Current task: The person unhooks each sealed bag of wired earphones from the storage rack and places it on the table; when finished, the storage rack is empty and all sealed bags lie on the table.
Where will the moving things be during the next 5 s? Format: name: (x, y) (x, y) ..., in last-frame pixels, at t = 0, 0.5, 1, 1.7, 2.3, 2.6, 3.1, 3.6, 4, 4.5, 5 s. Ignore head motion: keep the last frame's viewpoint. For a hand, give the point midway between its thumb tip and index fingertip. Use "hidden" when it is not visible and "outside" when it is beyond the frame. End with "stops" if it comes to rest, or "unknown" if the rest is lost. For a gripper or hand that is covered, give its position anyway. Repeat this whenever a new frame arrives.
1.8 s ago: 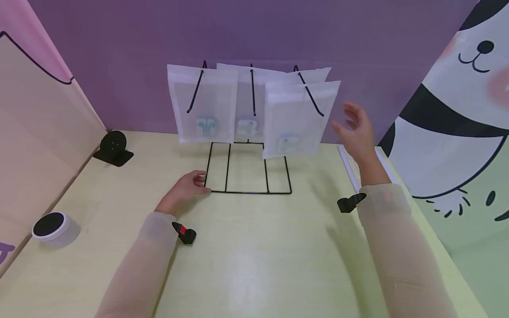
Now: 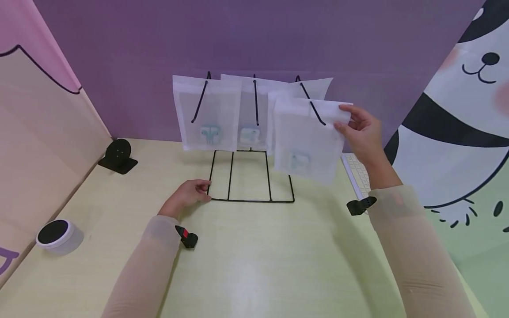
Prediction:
sealed bag of blue earphones: (310, 140) (316, 151) (323, 169) (332, 188) (326, 187) (324, 187) (323, 187) (322, 188) stops
right hand: (342, 115) (353, 124) (365, 142) (366, 156) (349, 155) (347, 157) (346, 161) (345, 162) (344, 164) (337, 170) (334, 162)

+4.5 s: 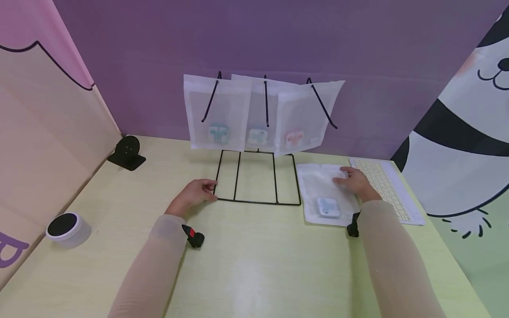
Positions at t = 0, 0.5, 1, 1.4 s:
right hand: (344, 173) (342, 165) (342, 121) (338, 103)

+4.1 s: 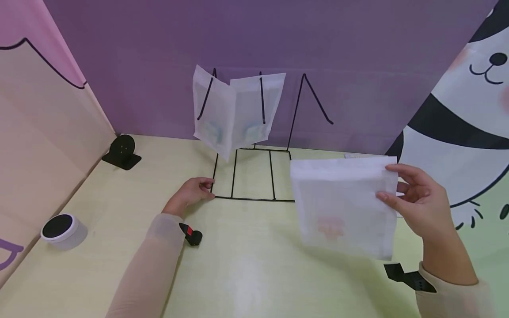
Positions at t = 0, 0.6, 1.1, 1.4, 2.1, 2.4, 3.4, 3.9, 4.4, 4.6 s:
sealed bag of pink earphones: (345, 206) (351, 251) (343, 266) (341, 268) (339, 271) (339, 270) stops
right hand: (386, 178) (381, 211) (363, 230) (359, 235) (359, 238) (361, 237) (318, 192) (305, 160) (292, 123) (289, 113)

